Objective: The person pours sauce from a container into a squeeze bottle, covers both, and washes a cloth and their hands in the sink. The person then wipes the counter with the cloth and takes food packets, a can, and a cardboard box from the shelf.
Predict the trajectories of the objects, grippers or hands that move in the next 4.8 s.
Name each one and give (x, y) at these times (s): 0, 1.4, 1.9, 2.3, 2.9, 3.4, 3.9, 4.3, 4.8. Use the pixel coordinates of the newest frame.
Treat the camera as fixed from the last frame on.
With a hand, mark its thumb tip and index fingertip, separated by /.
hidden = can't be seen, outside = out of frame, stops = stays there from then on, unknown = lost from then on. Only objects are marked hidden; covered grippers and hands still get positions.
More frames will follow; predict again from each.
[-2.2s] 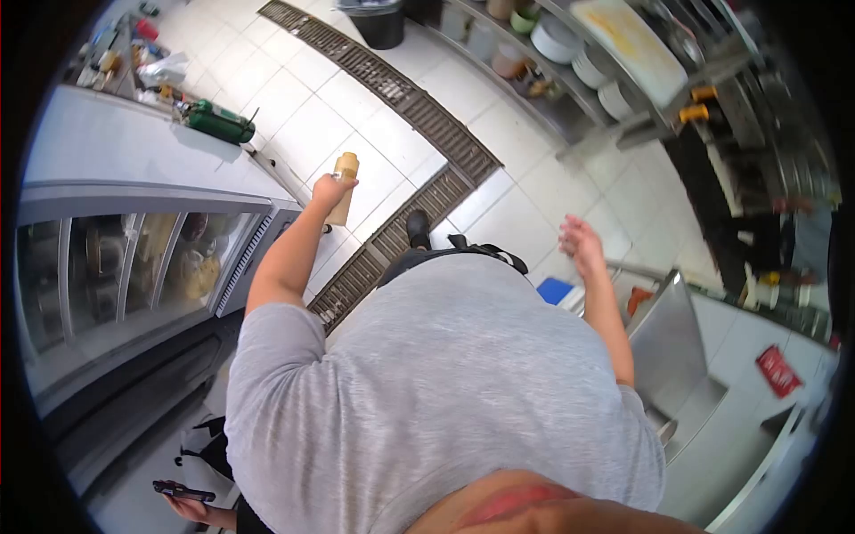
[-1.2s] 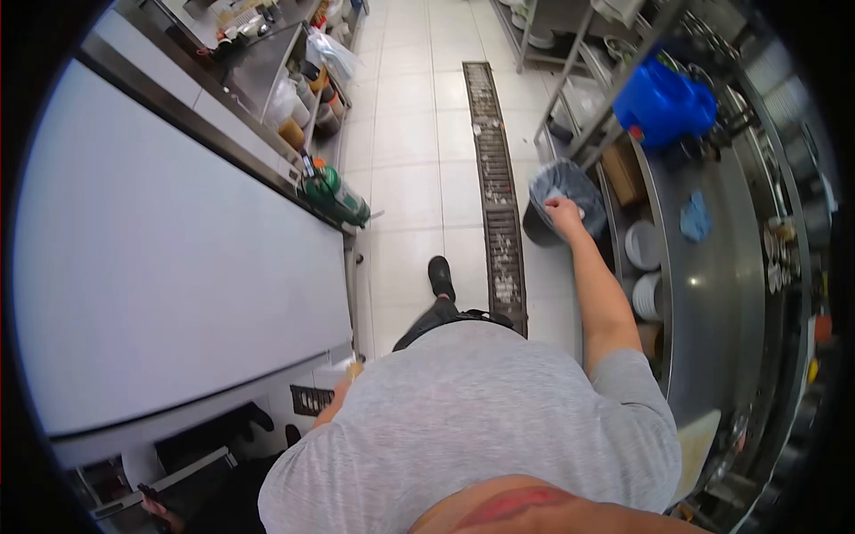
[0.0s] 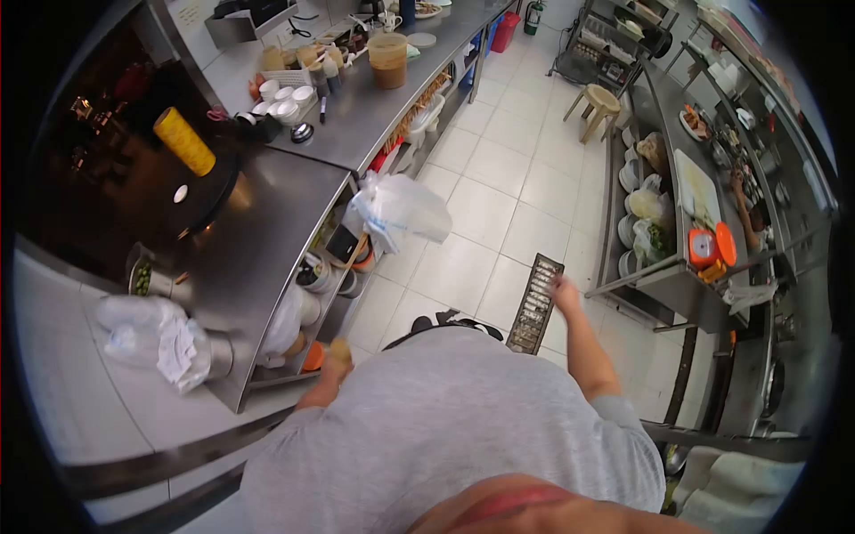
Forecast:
translucent yellowish squeeze bottle: (338, 358) (347, 84) stops
left hand: (356, 364)/(342, 353) (359, 81)/(345, 84) stops
right hand: (545, 289)/(553, 282) (379, 48)/(382, 49) (372, 53)/(376, 55) (388, 45)/(390, 47) (392, 44)/(394, 44) (390, 44)/(392, 45) (389, 50)/(391, 51) (394, 48)/(396, 48) (386, 47)/(389, 49)

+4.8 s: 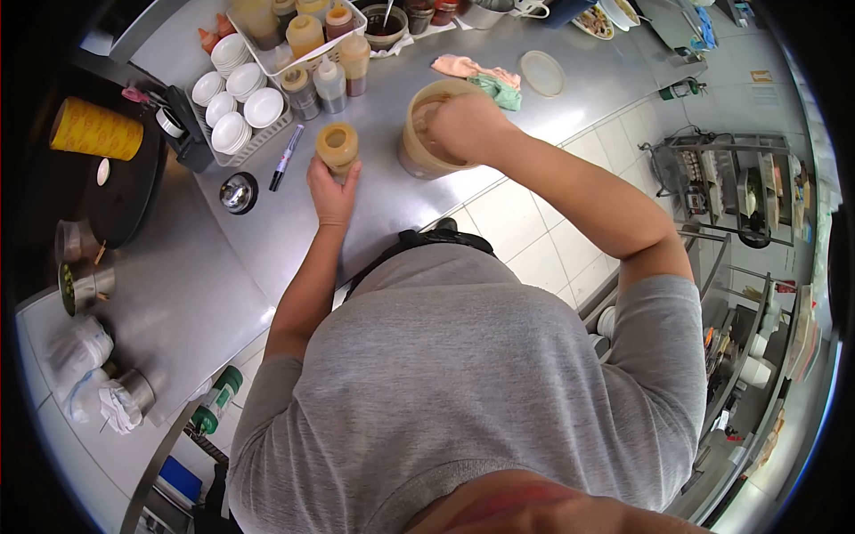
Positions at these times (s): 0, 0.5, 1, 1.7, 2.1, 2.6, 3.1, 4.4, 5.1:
translucent yellowish squeeze bottle: (338, 150) (339, 150) (339, 150) (339, 149) (338, 149) (341, 149) (341, 148) (340, 149) (357, 127)
sauce-coated spoon: hidden hidden (435, 120) hidden hidden (428, 123) (478, 132) (438, 127) (463, 102)
left hand: (360, 164)/(330, 150) (362, 164)/(330, 148) (364, 164)/(330, 150) (364, 163)/(333, 152) (365, 164)/(334, 152) (364, 164)/(332, 150) (363, 163)/(330, 148) (363, 163)/(333, 149) (401, 201)/(382, 164)
right hand: (450, 133)/(455, 135) (458, 135)/(461, 137) (450, 124)/(458, 129) (455, 135)/(458, 135) (455, 128)/(461, 132) (451, 135)/(441, 126) (511, 126)/(499, 123) (463, 129)/(463, 129) (463, 89)/(466, 79)

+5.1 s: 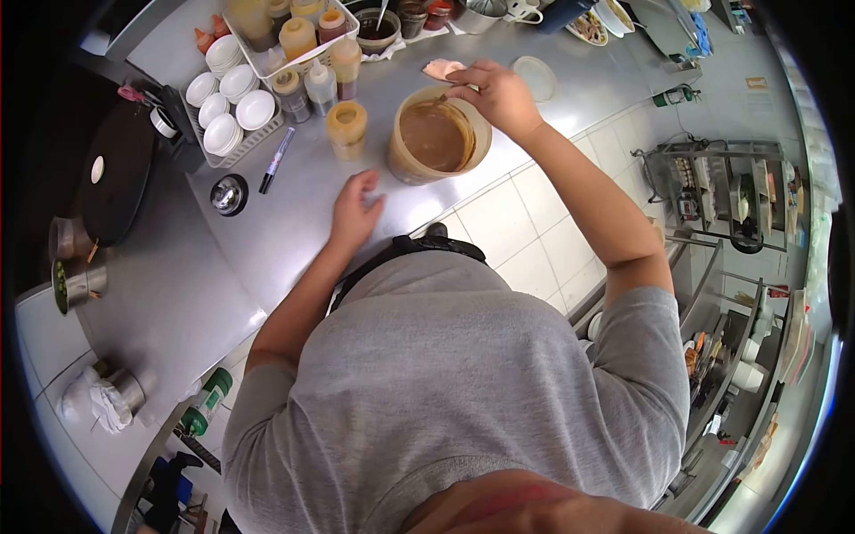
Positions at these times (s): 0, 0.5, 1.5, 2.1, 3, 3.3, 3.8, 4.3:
round plastic sauce container: (438, 135) (427, 113) (412, 91) stops
sauce-coated spoon: (452, 107) (450, 81) hidden hidden hidden hidden hidden hidden
left hand: (389, 205)/(371, 169) (443, 170)/(425, 119) (430, 150)/(431, 111) (433, 147)/(433, 114) (433, 146)/(431, 113) (434, 145)/(432, 115) (437, 146)/(434, 115) (440, 147)/(439, 113)
right hand: (452, 94)/(455, 84) (464, 76)/(465, 73) (426, 43)/(426, 34) (412, 40)/(415, 37) (406, 40)/(411, 39) (406, 41)/(411, 40) (405, 41)/(410, 41) (409, 37)/(417, 36)

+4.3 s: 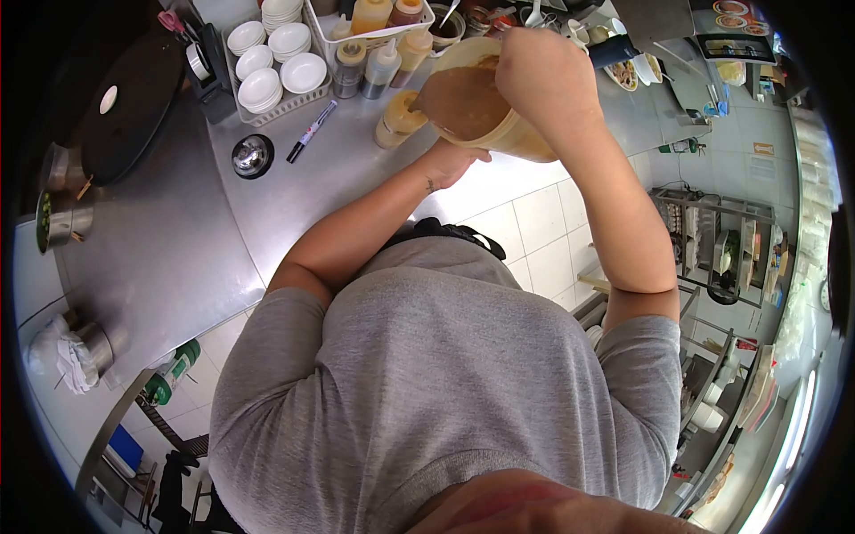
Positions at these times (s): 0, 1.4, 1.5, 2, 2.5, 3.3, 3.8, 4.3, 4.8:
round plastic sauce container: (489, 101) (491, 99) (491, 99) (490, 99) (490, 100) (482, 100) (479, 101) (483, 105) (488, 128)
sauce-coated spoon: hidden hidden hidden hidden hidden hidden hidden (493, 70) (510, 115)
left hand: (492, 159)/(498, 127) (495, 158)/(505, 129) (494, 158)/(505, 129) (497, 159)/(505, 129) (496, 157)/(505, 129) (490, 158)/(500, 130) (489, 160)/(497, 131) (476, 157)/(484, 123) (477, 170)/(451, 125)

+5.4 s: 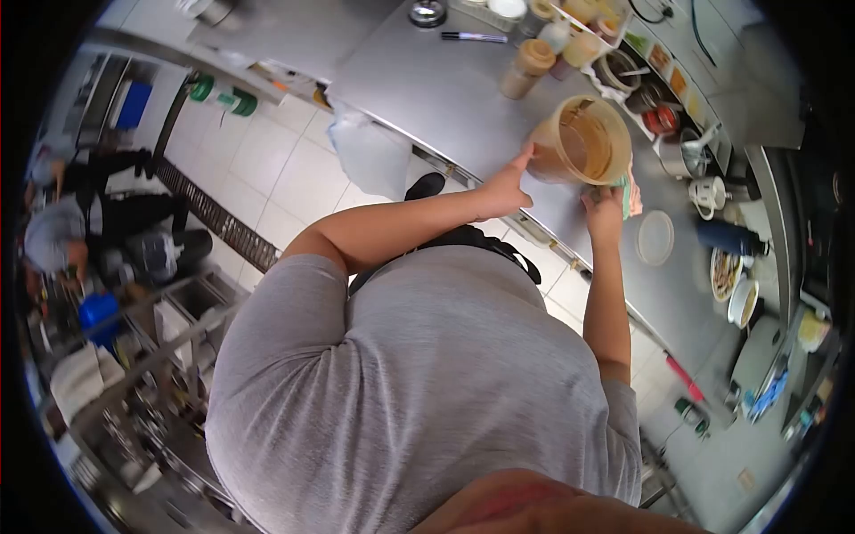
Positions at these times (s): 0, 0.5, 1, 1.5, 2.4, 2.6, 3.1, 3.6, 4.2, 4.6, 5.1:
translucent yellowish squeeze bottle: (528, 68) (528, 68) (528, 68) (534, 68) (528, 61) outside outside outside outside stops
squeeze bottle nozzle cap: hidden (697, 161) (585, 33) (533, 44) (526, 33) outside outside outside hidden hidden hidden
round translucent plastic lid: (655, 238) (655, 238) (655, 238) (655, 238) (655, 238) (655, 238) (655, 238) (658, 233) (634, 247) (643, 250) (643, 250)
green and pink cloths: (629, 196) (629, 196) (629, 196) (629, 196) (629, 196) (629, 196) (629, 196) (629, 196) (629, 196) (598, 160) (576, 116)
left hand: (527, 199)/(528, 143) (477, 178)/(471, 143) (478, 91)/(461, 46) (532, 80)/(539, 46) (519, 72)/(531, 42) (507, 4)/outside outside outside (579, 52)/(583, 49) (600, 101)/(597, 93) (545, 167)/(567, 105)
right hand: (585, 196)/(596, 182) (688, 165)/(698, 158) (586, 46)/(584, 11) (535, 43)/(537, 43) (520, 35)/(546, 37) (562, 28)/(584, 36) (671, 189)/(676, 197) (642, 244)/(652, 240) (652, 251)/(660, 243) (625, 183)/(637, 172) (630, 132)/(622, 129)

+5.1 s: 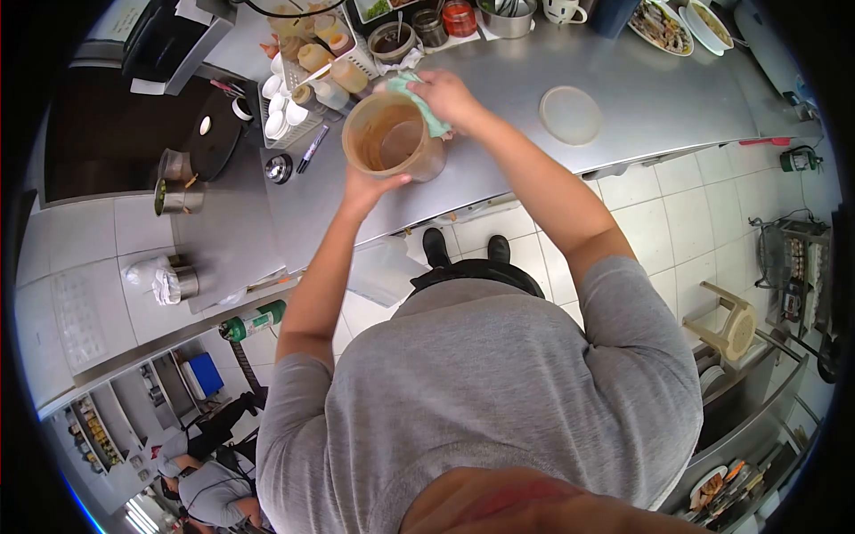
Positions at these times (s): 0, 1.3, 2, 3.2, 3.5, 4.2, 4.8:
round plastic sauce container: (394, 138) (401, 129) (401, 129) (351, 239) (342, 258) (299, 334) (301, 317)
round translucent plastic lid: (570, 115) (571, 113) (384, 122) (351, 230) (343, 253) (306, 339) (314, 318)
green and pink cloths: (419, 101) (500, 132) (500, 132) (500, 132) (496, 132) (334, 165) (318, 207)
left hand: (409, 181)/(370, 129) (371, 190)/(339, 168) (350, 172)/(335, 152) (345, 238)/(383, 231) (332, 259)/(352, 238) (295, 332)/(297, 312) (290, 321)/(295, 310)
right hand: (413, 83)/(416, 84) (598, 108)/(609, 105) (383, 153)/(358, 96) (354, 239)/(368, 202) (448, 170)/(443, 129) (311, 199)/(308, 172) (284, 242)/(278, 223)

